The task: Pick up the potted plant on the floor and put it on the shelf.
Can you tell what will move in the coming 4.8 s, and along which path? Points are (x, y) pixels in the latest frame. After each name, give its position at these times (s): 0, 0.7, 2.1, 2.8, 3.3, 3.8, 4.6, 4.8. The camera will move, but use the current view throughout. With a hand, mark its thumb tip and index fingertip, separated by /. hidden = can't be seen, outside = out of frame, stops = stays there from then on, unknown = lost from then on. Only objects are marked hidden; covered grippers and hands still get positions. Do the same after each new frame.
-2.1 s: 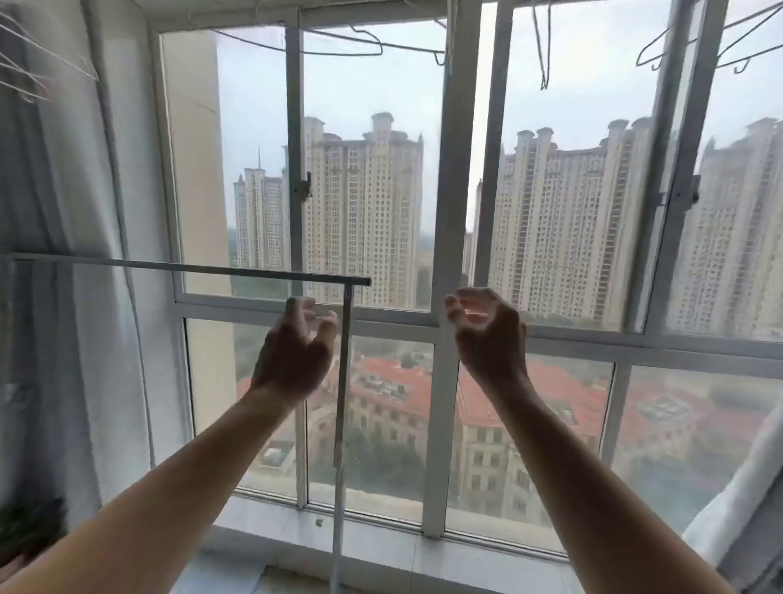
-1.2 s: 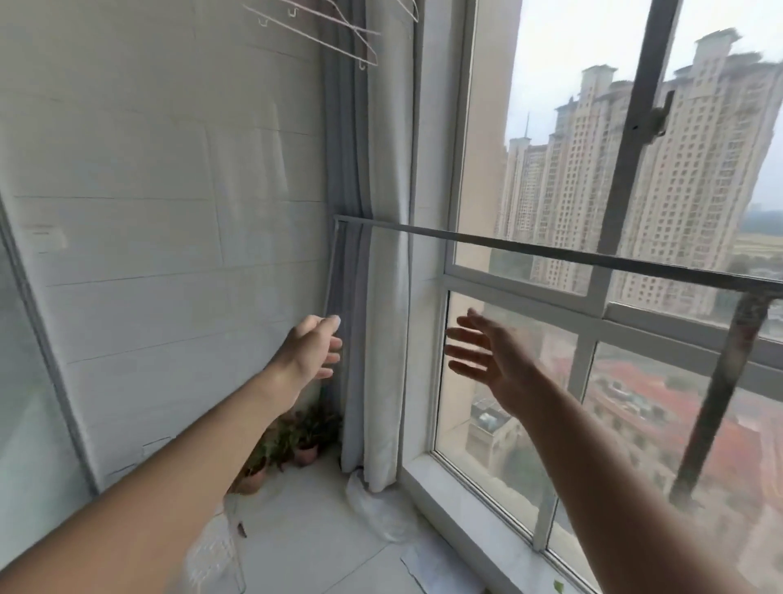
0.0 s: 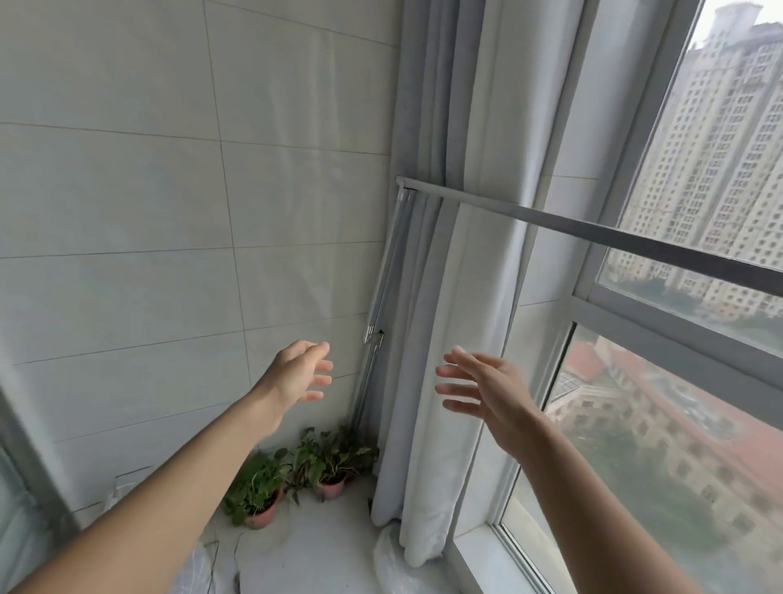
leafy plant with withered leaves in a red pot: (330, 472) (330, 472) (330, 472) (330, 472) (331, 464) (331, 463) (329, 456) (329, 446)
left hand: (323, 342)/(329, 353) (316, 318)/(319, 325) (325, 452)/(326, 455) (327, 486)/(329, 489) (328, 485)/(328, 483) (325, 487)/(323, 480) (321, 479)/(322, 473) (318, 472)/(318, 464)
right hand: (453, 350)/(444, 361) (400, 310)/(396, 321) (351, 444)/(349, 448) (351, 477)/(351, 482) (348, 473)/(344, 474) (349, 466)/(346, 464) (343, 458)/(338, 457) (343, 446)/(339, 446)

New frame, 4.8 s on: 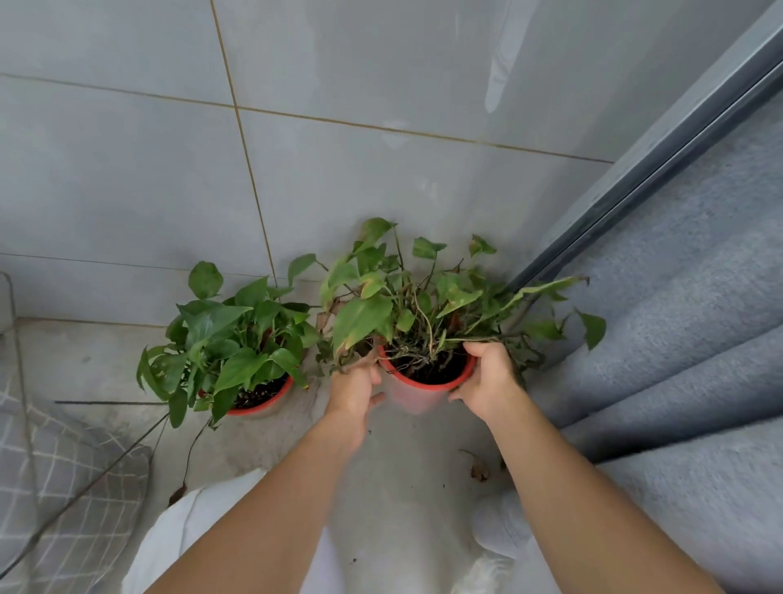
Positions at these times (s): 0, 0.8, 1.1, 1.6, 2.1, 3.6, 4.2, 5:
leafy plant with withered leaves in a red pot: (425, 337) (423, 300) (415, 294) (419, 287) (405, 269) (416, 240) (474, 173) hidden
left hand: (377, 387)/(384, 362) (372, 329)/(365, 294) (361, 325)/(325, 297) (363, 322)/(368, 309) (351, 304)/(374, 301) (360, 301)/(397, 293) (398, 244)/(440, 241) unknown
right hand: (459, 349)/(449, 341) (498, 322)/(479, 311) (491, 323)/(464, 308) (505, 320)/(477, 300) (471, 321)/(466, 298) (472, 313)/(430, 293) (502, 270)/(463, 249) unknown

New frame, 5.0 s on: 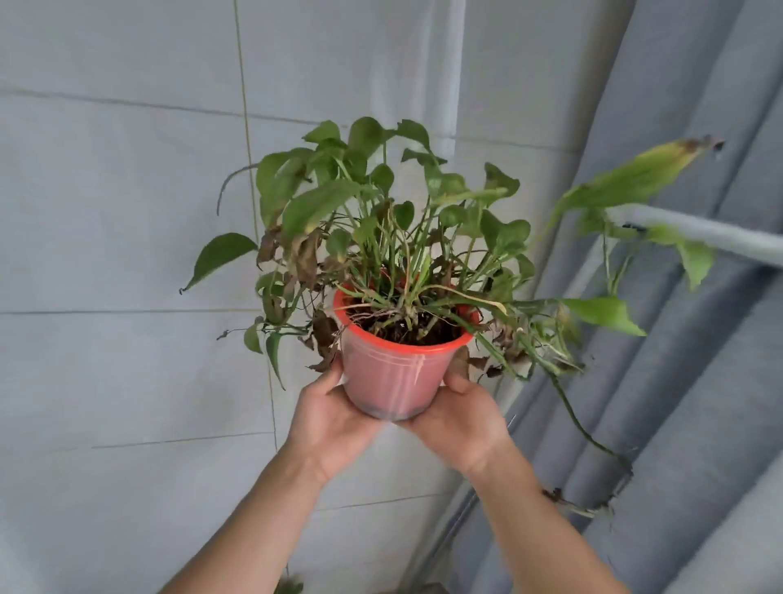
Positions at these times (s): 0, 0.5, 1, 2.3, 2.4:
leafy plant with withered leaves in a red pot: (404, 304) (457, 54) hidden hidden hidden
left hand: (359, 357)/(387, 351) (363, 178)/(441, 202) unknown
right hand: (437, 365)/(403, 351) (496, 228)/(434, 204) unknown

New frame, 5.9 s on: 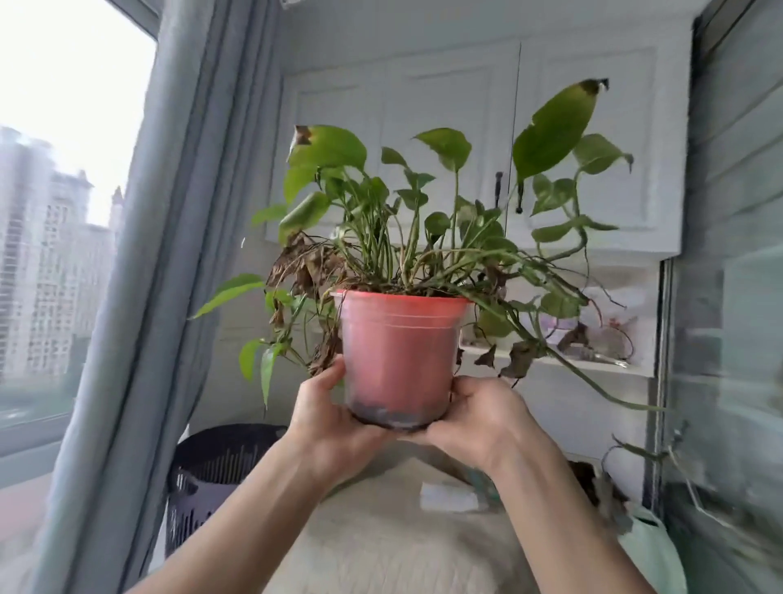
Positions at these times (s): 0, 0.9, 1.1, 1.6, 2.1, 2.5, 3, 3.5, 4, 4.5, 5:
leafy plant with withered leaves in a red pot: (403, 289) hidden hidden (291, 270) (323, 265) (369, 283) (389, 291) (398, 283) (400, 294) stops

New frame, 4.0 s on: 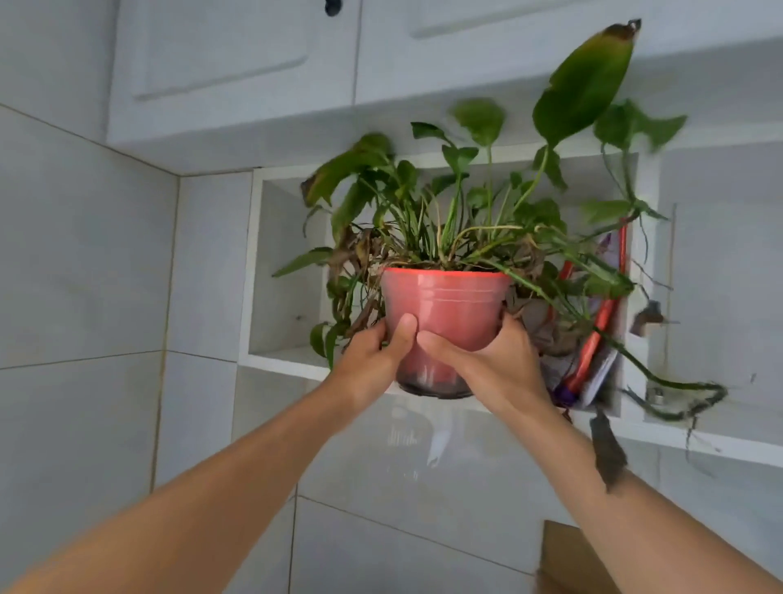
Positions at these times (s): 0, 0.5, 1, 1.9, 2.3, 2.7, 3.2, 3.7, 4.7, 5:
leafy plant with withered leaves in a red pot: (447, 266) (445, 268) (437, 270) (363, 278) (340, 280) (337, 281) (339, 283) (345, 283) (340, 273) (340, 273)
left hand: (415, 309)/(413, 321) (418, 310)/(419, 330) (445, 334)/(406, 310) (374, 323)/(346, 305) (353, 317)/(333, 310) (342, 315)/(314, 299) (351, 328)/(313, 303) (359, 332)/(315, 306) (292, 356)/(284, 319) (284, 358)/(275, 322)
right hand: (419, 341)/(455, 307) (422, 336)/(433, 316) (449, 324)/(475, 317) (380, 341)/(394, 335) (357, 338)/(368, 332) (374, 343)/(377, 340) (373, 346)/(374, 339) (365, 352)/(388, 308) (376, 387)/(371, 359) (392, 398)/(370, 379)

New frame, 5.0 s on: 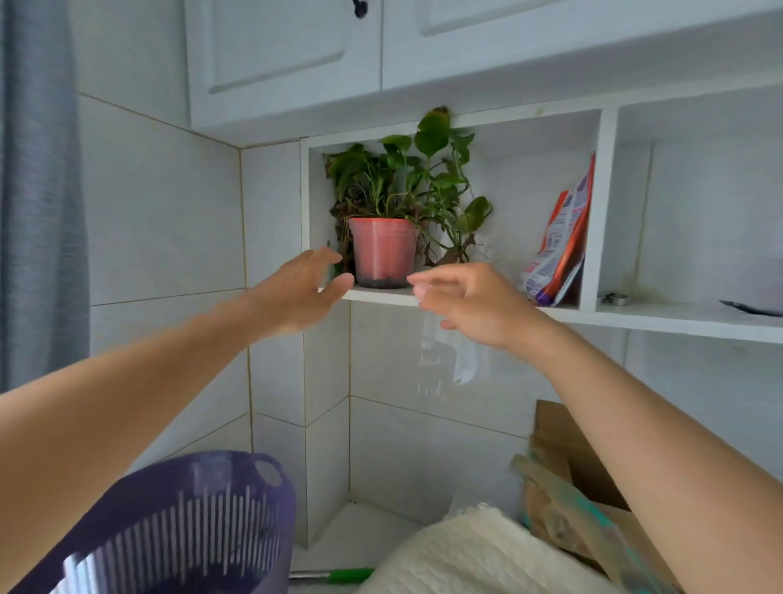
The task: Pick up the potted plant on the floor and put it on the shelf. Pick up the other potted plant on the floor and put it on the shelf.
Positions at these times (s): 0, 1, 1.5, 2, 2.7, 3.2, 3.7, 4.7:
left hand: (350, 272)/(339, 253) outside unknown
right hand: (417, 285)/(403, 279) (189, 423)/(138, 419) unknown

